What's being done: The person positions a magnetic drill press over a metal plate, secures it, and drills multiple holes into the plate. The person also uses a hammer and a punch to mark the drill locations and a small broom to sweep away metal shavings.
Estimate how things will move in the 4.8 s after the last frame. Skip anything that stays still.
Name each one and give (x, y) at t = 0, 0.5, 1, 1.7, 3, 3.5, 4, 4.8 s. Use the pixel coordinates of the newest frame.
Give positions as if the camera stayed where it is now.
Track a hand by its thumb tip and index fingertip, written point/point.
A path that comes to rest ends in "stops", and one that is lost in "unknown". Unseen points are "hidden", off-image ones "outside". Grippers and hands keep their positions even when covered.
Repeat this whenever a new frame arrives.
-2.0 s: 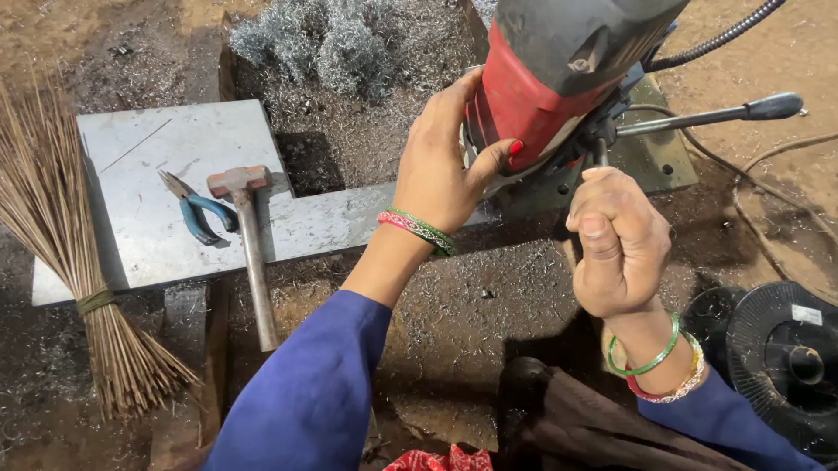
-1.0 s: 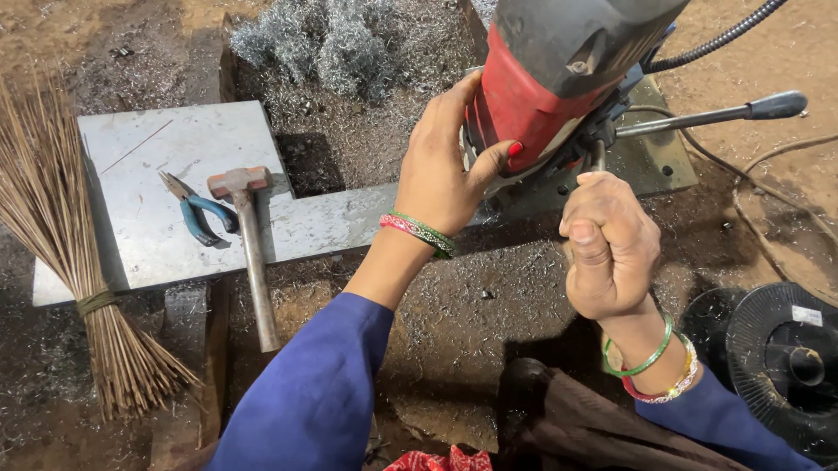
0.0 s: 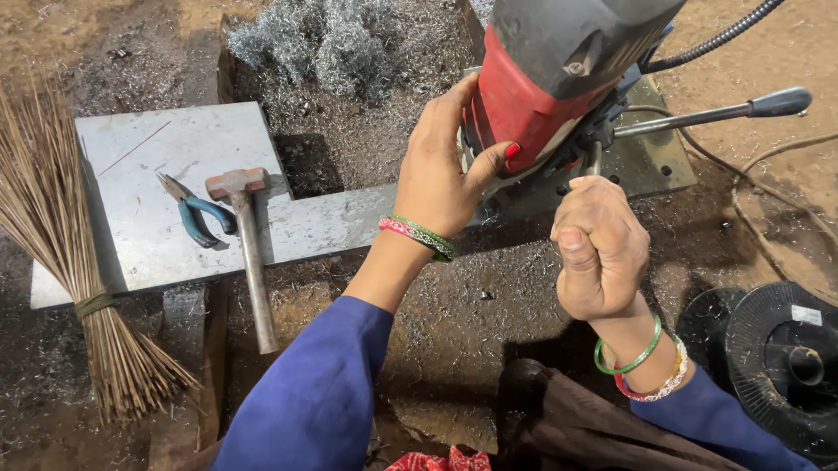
right hand: (570, 224)/(561, 234) (564, 228)/(559, 236) (560, 228)/(555, 238) (549, 233)/(549, 244) (544, 238)/(539, 233) (540, 237)/(541, 228) (535, 238)/(534, 230) (529, 240)/(528, 234)

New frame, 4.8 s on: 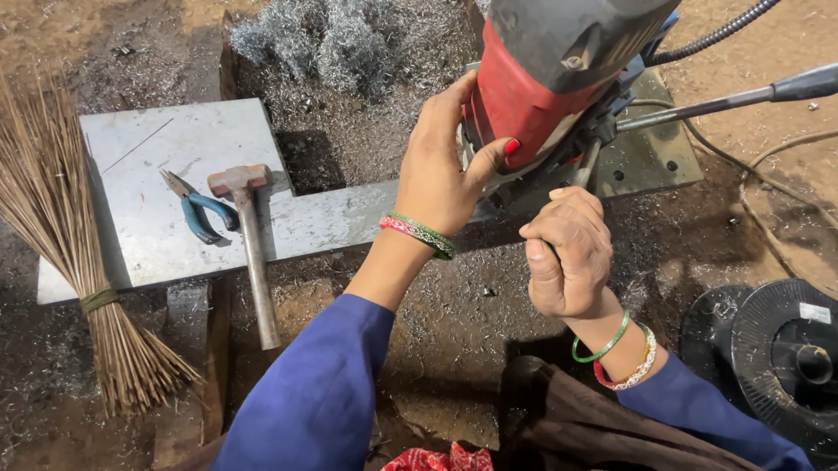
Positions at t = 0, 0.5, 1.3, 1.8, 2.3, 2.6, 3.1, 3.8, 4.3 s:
left hand: (511, 146)/(471, 71) (512, 144)/(469, 70) (514, 145)/(469, 70) (512, 145)/(469, 69) (515, 144)/(471, 70) (514, 144)/(473, 71) (514, 146)/(474, 72) (584, 229)/(556, 229) (568, 227)/(553, 231)
right hand: (531, 238)/(529, 231) (524, 239)/(524, 232) (522, 240)/(520, 234) (521, 242)/(518, 236) (520, 243)/(519, 238) (519, 243)/(518, 238) (519, 244)/(518, 242) (761, 165)/(752, 160) unknown

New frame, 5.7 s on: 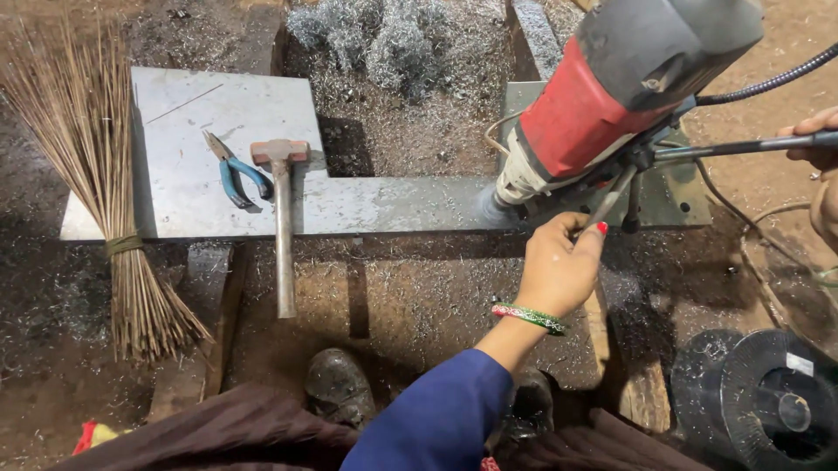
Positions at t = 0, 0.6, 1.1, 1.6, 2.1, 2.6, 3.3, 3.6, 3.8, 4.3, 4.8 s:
left hand: (599, 227)/(593, 228) (598, 230)/(593, 228) (592, 233)/(591, 233) (589, 234)/(591, 233) (591, 237)/(593, 236) (589, 239)/(591, 238) (588, 242)/(589, 240) (585, 244)/(586, 241) stops

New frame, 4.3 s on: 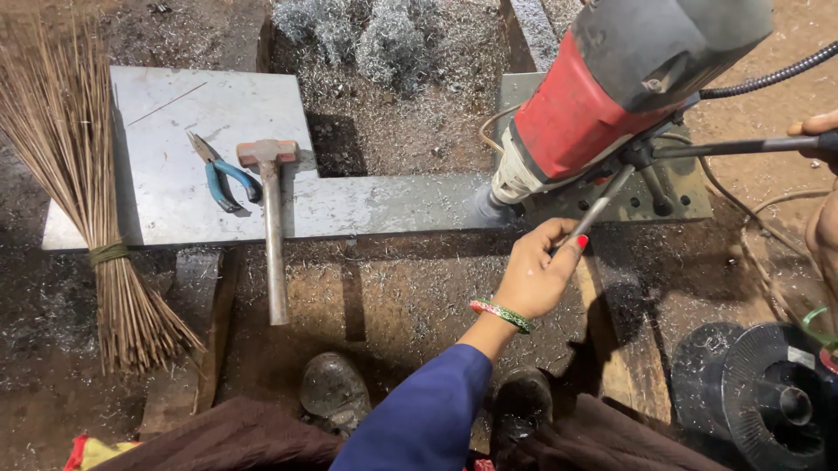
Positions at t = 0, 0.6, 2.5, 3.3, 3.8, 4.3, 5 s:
left hand: (581, 241)/(582, 235) (577, 241)/(581, 235) (574, 241)/(574, 240) (589, 248)/(578, 252) (586, 247)/(569, 253) (581, 249)/(566, 258) (578, 249)/(565, 262)
right hand: (800, 141)/(796, 131) outside/(816, 149) unknown

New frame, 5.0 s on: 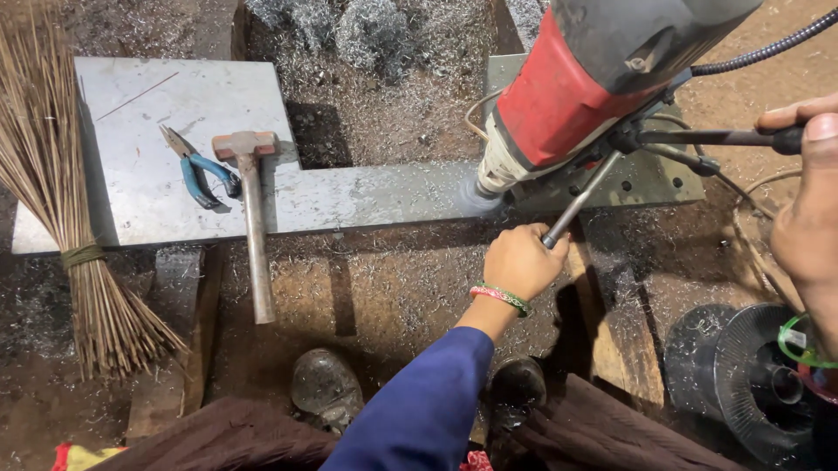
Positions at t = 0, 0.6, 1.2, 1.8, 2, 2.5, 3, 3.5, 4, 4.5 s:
three-spoke drill feed handle: (625, 137) (616, 143) (600, 141) (591, 136) (594, 136) (634, 131) (635, 131) (644, 110) (621, 140) (628, 134)
red and grey magnetic drill press: (588, 77) (576, 84) (546, 72) (511, 65) (517, 69) (597, 45) (620, 28) outside outside outside
left hand: (567, 237)/(554, 250) (562, 252)/(543, 259) (564, 401)/(549, 394) (546, 404)/(544, 388) (545, 404)/(542, 387) (549, 406)/(536, 394) (548, 409)/(536, 398) (549, 412)/(539, 402) (556, 410)/(546, 396) (526, 369)/(516, 359)
right hand: (826, 128)/(787, 138) (726, 177)/(725, 161) (679, 180)/(671, 182) (599, 205)/(591, 181) (599, 205)/(590, 185) (535, 268)/(589, 212) (819, 113)/(815, 122) (578, 255)/(556, 223) (818, 156)/outside (806, 124)/(798, 115)

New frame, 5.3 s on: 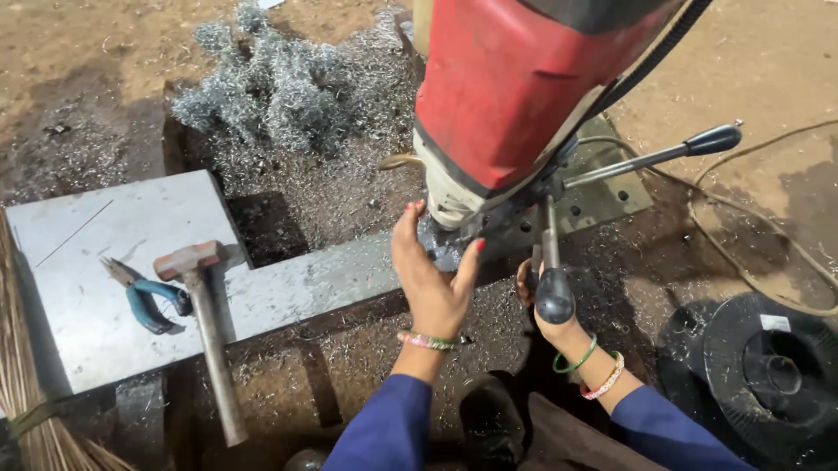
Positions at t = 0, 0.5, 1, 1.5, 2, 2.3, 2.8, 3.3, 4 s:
red and grey magnetic drill press: (517, 72) (507, 79) (511, 79) (510, 88) (509, 87) (507, 87) (509, 94) (495, 94) (493, 101)
left hand: (472, 243)/(409, 206) (465, 223)/(423, 183) (460, 241)/(423, 204) (470, 223)/(431, 195) (463, 231)/(446, 199) (467, 240)/(420, 204) (459, 232)/(430, 196) (474, 240)/(423, 207) (463, 237)/(435, 202)

